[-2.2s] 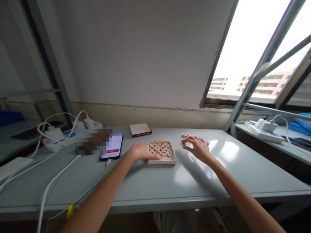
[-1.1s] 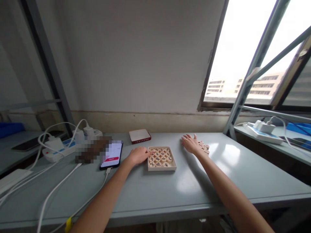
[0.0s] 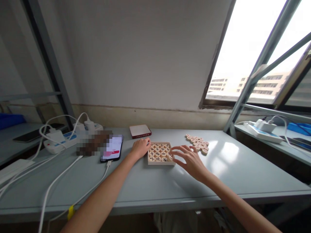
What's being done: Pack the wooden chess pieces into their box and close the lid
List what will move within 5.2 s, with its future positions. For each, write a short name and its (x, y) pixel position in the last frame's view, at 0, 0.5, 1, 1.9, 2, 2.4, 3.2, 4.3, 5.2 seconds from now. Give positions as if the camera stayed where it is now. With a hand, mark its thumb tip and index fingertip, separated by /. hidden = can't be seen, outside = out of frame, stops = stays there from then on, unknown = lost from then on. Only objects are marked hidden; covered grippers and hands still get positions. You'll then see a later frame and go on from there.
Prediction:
round wooden chess piece: hidden hidden (195, 147) (152, 141) (152, 144) stops
right hand: (174, 159)/(169, 157) (191, 150)/(188, 145) (195, 147)/(195, 148) (154, 143)/(151, 137) (161, 140)/(159, 133) (162, 142)/(161, 140) (177, 137)/(176, 133) (159, 145)/(156, 143) (188, 139)/(185, 139)

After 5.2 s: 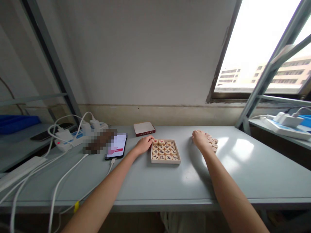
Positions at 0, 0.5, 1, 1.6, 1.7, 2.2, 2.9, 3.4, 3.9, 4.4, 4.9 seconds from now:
round wooden chess piece: (193, 137) (167, 140) stops
round wooden chess piece: hidden hidden (198, 137) (186, 140) (183, 138) (172, 142) stops
round wooden chess piece: hidden hidden hidden hidden hidden hidden (180, 134) (155, 143) stops
round wooden chess piece: hidden hidden hidden hidden hidden hidden hidden hidden (195, 139) (188, 137) (164, 142)
left hand: (153, 139)/(155, 141) (153, 139)/(155, 141) (153, 139)/(155, 140) (153, 139)/(155, 141) (153, 139)/(155, 141) (153, 139)/(155, 141) (152, 134)/(154, 137) (155, 138)/(155, 142) (158, 145)/(156, 142) stops
right hand: (194, 136)/(191, 136) (167, 142)/(164, 141) (194, 137)/(193, 136) (187, 139)/(188, 139) (183, 138)/(183, 138) (173, 141)/(171, 137) (180, 135)/(179, 134) (157, 146)/(155, 143) (196, 137)/(195, 137) (190, 136)/(188, 137) (165, 145)/(164, 142)

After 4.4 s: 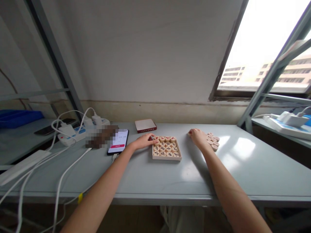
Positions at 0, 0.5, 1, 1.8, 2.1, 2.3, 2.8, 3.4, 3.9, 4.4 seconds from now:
round wooden chess piece: (190, 135) (165, 139) (164, 140) stops
round wooden chess piece: hidden hidden hidden (184, 137) (169, 141) stops
round wooden chess piece: hidden hidden hidden hidden hidden hidden (203, 141) (191, 137) (176, 140) (175, 140)
left hand: (159, 142)/(157, 139) (159, 141)/(157, 139) (159, 141)/(157, 139) (156, 145)/(150, 151) (155, 146)/(150, 152) (154, 145)/(150, 152) (158, 142)/(151, 150) (157, 142)/(152, 148) stops
right hand: (191, 134)/(189, 135) (167, 142)/(166, 139) (168, 140)/(167, 137) (180, 139)/(181, 139) (171, 144)/(170, 140) (170, 144)/(169, 140) (203, 140)/(202, 140) (191, 135)/(191, 134) (176, 141)/(176, 139) (198, 135)/(198, 133)

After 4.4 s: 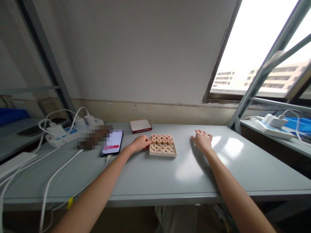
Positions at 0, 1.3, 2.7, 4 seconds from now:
round wooden chess piece: hidden (200, 141) (162, 141) (160, 144)
left hand: (151, 142)/(147, 148) (156, 145)/(148, 151) (156, 145)/(148, 152) (152, 148)/(149, 154)
right hand: (192, 136)/(192, 134) (200, 144)/(198, 143) (161, 147)/(161, 142) (197, 139)/(198, 140)

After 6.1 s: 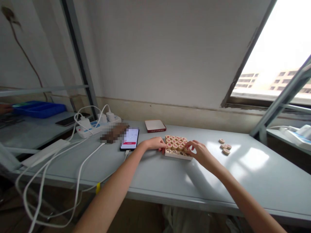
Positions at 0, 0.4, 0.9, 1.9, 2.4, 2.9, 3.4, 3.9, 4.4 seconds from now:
round wooden chess piece: (226, 151) hidden hidden (171, 148) stops
round wooden chess piece: (224, 146) (224, 146) (224, 146) (224, 146) (224, 149) (216, 151) (180, 149) (181, 148) (175, 151)
right hand: (187, 149)/(185, 148) (200, 145)/(201, 139) unknown

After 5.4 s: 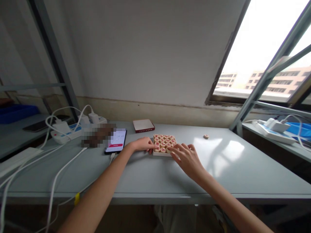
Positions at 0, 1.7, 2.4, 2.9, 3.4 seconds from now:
printed chess box lid: (144, 126) (144, 128) (175, 134) (165, 144) (167, 146)
round wooden chess piece: (206, 137) (175, 150) (176, 154) hidden hidden
left hand: (159, 148)/(151, 154) (144, 134)/(148, 131) (156, 129)/(155, 121) (156, 140)/(155, 132) (161, 142)/(161, 133)
right hand: (174, 152)/(169, 149) (175, 151)/(174, 149) (193, 137)/(192, 123) (172, 141)/(172, 131) (173, 145)/(172, 138)

